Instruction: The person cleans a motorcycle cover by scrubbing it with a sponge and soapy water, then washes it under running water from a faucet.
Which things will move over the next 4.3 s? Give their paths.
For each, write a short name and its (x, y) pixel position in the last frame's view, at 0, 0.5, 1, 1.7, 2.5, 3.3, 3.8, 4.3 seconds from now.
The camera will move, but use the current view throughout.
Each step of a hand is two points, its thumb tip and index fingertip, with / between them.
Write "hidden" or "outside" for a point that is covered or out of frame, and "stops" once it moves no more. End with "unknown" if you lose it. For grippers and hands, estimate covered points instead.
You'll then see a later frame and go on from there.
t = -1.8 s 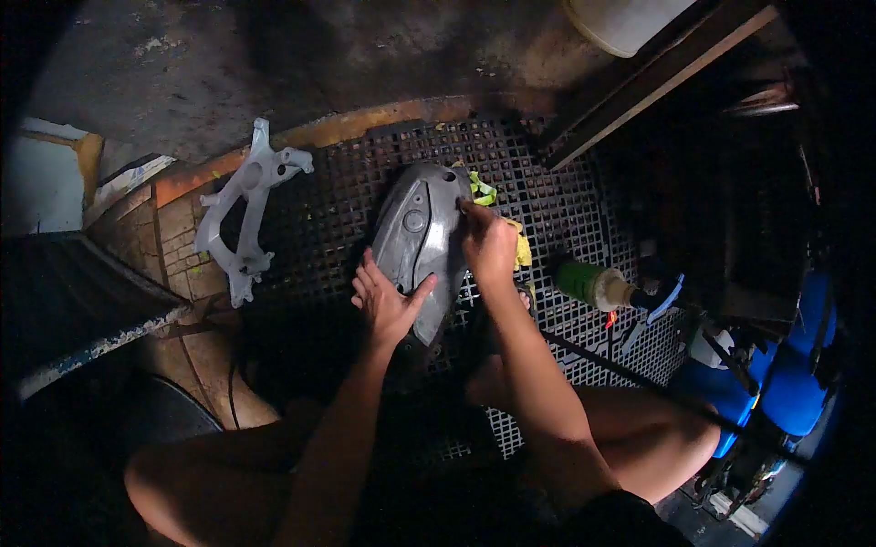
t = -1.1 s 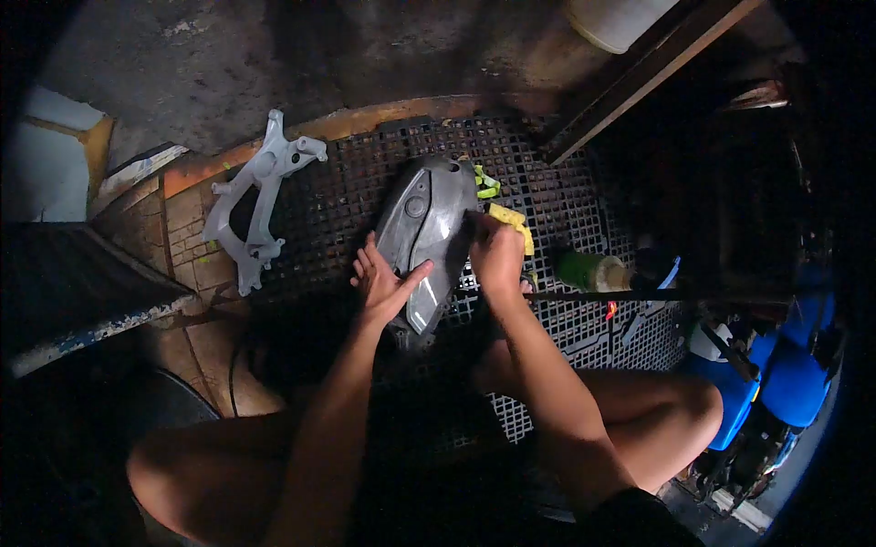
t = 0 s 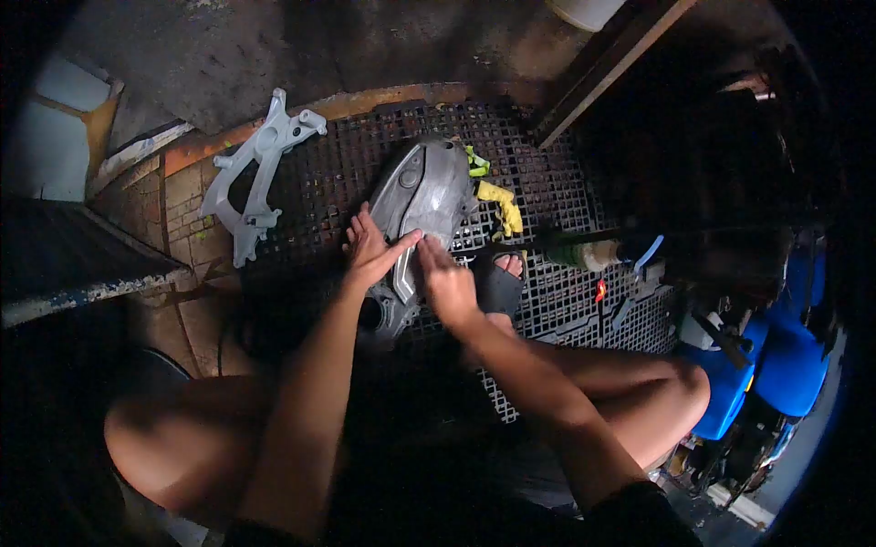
gray metal motorcycle cover: (418, 222) (410, 231) (408, 233) (400, 246) (392, 251) (401, 257) (400, 244) (395, 240)
small dark scouring pad: (426, 243) (388, 313) (408, 307) (396, 320) (386, 322) (382, 331) (369, 320) (354, 312)
left hand: (420, 237)/(361, 203) (414, 240)/(357, 202) (418, 241)/(361, 203) (334, 307)/(351, 327) (302, 287)/(331, 274) (312, 282)/(360, 278) (316, 273)/(368, 263) (315, 278)/(360, 268)
right hand: (434, 272)/(424, 241) (409, 333)/(389, 313) (420, 333)/(408, 309) (417, 334)/(397, 322) (403, 337)/(394, 325) (393, 350)/(385, 342) (387, 334)/(386, 325) (372, 321)/(361, 313)

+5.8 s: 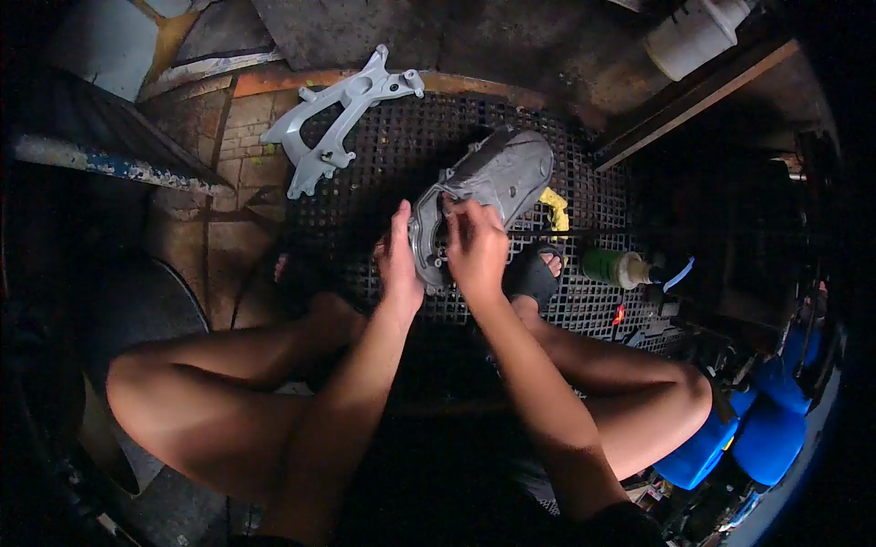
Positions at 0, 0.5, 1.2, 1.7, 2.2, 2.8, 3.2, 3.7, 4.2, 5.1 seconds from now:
gray metal motorcycle cover: (490, 191) (481, 196) (482, 192) (478, 195) (485, 188) (532, 196) (539, 222) (541, 217) (534, 210) (460, 194)
small dark scouring pad: (448, 205) (437, 240) (431, 207) (409, 265) (532, 120) (527, 216) (545, 212) (554, 213) (534, 227) hidden
left hand: (400, 203)/(419, 209) (395, 207)/(413, 213) (366, 220)/(405, 220) (364, 210)/(402, 209) (451, 206)/(437, 212) (493, 249)/(473, 244) (507, 277)/(492, 270) (504, 273)/(486, 268) (484, 265)/(462, 266) (375, 216)/(360, 227)
right hand: (458, 217)/(457, 212) (447, 249)/(447, 247) (445, 232)/(442, 224) (420, 282)/(414, 275) (541, 127)/(537, 115) (540, 248)/(533, 223) (551, 218)/(548, 205) (569, 236)/(562, 218) (549, 243)/(540, 225) (645, 259)/(681, 260)

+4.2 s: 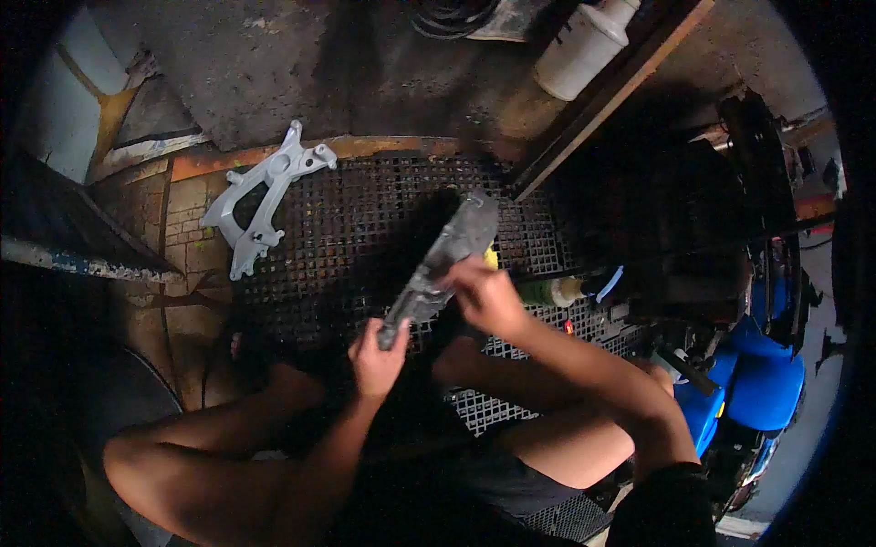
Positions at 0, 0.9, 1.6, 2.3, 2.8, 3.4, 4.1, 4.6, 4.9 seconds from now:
gray metal motorcycle cover: (442, 263) (384, 253) (402, 212) (422, 239) (400, 243) (376, 202) (387, 213) (384, 247) (381, 261)
yellow sponge: (490, 257) (490, 257) (490, 257) (490, 257) (490, 257) (490, 257) (483, 257) (617, 272) (681, 263)
green spray bottle with blue handle: (556, 291) (556, 291) (539, 302) (553, 295) (565, 306) (571, 292) (564, 296) stops
left hand: (405, 321)/(385, 326) (309, 288)/(299, 300) (326, 204)/(301, 223) (355, 278)/(330, 263) (307, 279)/(284, 272) (296, 206)/(280, 216) (322, 246)/(313, 244) (367, 322)/(360, 295) (374, 321)/(361, 313)
right hand: (461, 290)/(447, 277) (572, 276)/(611, 266) (514, 286)/(514, 281) (550, 291)/(551, 284) (550, 284)/(551, 279) (596, 276)/(599, 282) (490, 257)/(488, 245) (624, 283)/(618, 271) (658, 298)/(665, 225)

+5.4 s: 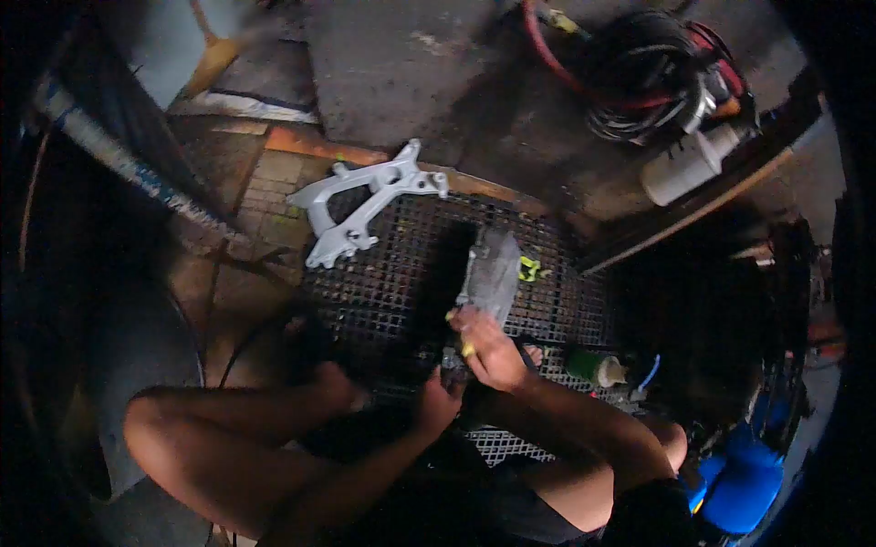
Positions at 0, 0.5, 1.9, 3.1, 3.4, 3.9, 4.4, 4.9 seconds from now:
gray metal motorcycle cover: (483, 294) (494, 306) (500, 296) (470, 295) (448, 303) (432, 310) stops
yellow sponge: (463, 338) (488, 343) (491, 309) (511, 232) (504, 284) (466, 243) (438, 268) (470, 241)
left hand: (462, 381)/(446, 363) (450, 387)/(436, 372) (479, 362)/(450, 322) (457, 349)/(433, 320) (434, 334)/(425, 317) (398, 308)/(395, 319) (398, 306)/(397, 316) (400, 312)/(401, 323)
right hand: (467, 353)/(459, 325) (497, 349)/(477, 331) (508, 322)/(508, 313) (510, 234)/(512, 224) (501, 280)/(499, 271) (466, 243)/(468, 226) (451, 245)/(446, 231) (464, 250)/(465, 233)

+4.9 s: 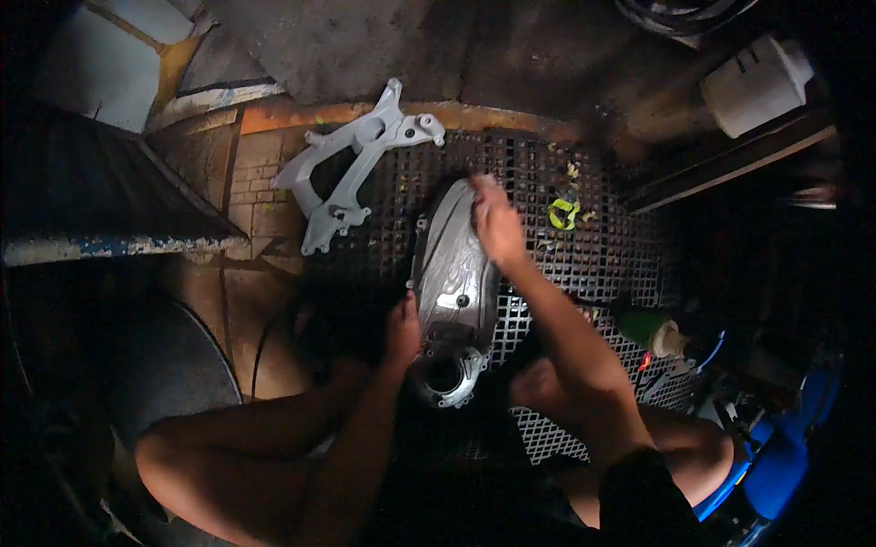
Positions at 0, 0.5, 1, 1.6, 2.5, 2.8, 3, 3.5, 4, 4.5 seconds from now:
gray metal motorcycle cover: (454, 284) (459, 283) (456, 282) (447, 278) (453, 280) (459, 281) (462, 282) (473, 280) stops
yellow sponge: (483, 194) (492, 255) (489, 225) (479, 205) (491, 256) (513, 300) (504, 310) (484, 336) (522, 341) (518, 403)
left hand: (411, 293)/(417, 302) (434, 300)/(411, 292) (444, 304)/(418, 299) (430, 300)/(416, 297) (434, 298)/(421, 298) (441, 291)/(421, 295) (455, 284)/(426, 291) (477, 285)/(433, 296) (462, 276)/(435, 283) (465, 272)/(440, 292)
right hand: (476, 208)/(476, 186) (505, 239)/(506, 198) (492, 228)/(515, 202) (482, 220)/(483, 191) (497, 277)/(501, 259) (521, 311)/(520, 301) (514, 320)/(512, 310) (501, 353)/(490, 337) (528, 360)/(528, 346) (515, 411)/(520, 401)

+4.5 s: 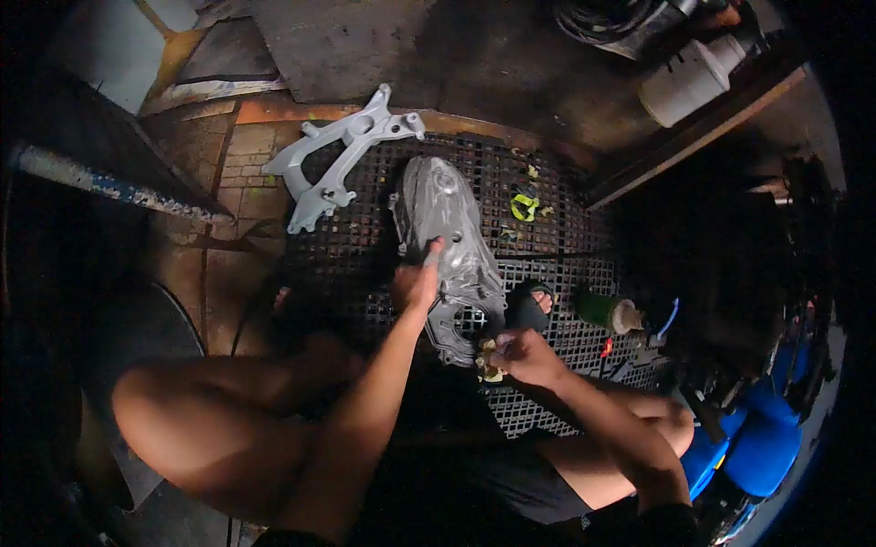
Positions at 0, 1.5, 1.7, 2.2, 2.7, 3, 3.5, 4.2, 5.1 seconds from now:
gray metal motorcycle cover: (449, 253) (456, 256) (461, 251) (456, 250) (447, 245) (446, 251) (443, 252) (491, 225) (475, 218)
yellow sponge: (490, 360) (533, 314) (486, 341) (520, 297) (446, 282) (483, 282) (479, 348) (453, 262) (444, 238)
left hand: (439, 240)/(415, 267) (443, 242)/(421, 264) (444, 234)/(433, 253) (448, 233)/(428, 251) (442, 236)/(423, 252) (439, 235)/(414, 253) (445, 237)/(412, 259) (461, 273)/(459, 274) (441, 256)/(440, 263)
right hand: (488, 366)/(492, 358) (534, 341)/(545, 322) (494, 361)/(496, 338) (524, 316)/(519, 295) (466, 288)/(457, 275) (501, 282)/(490, 275) (484, 364)/(490, 343) (474, 271)/(471, 258) (457, 253)/(454, 236)

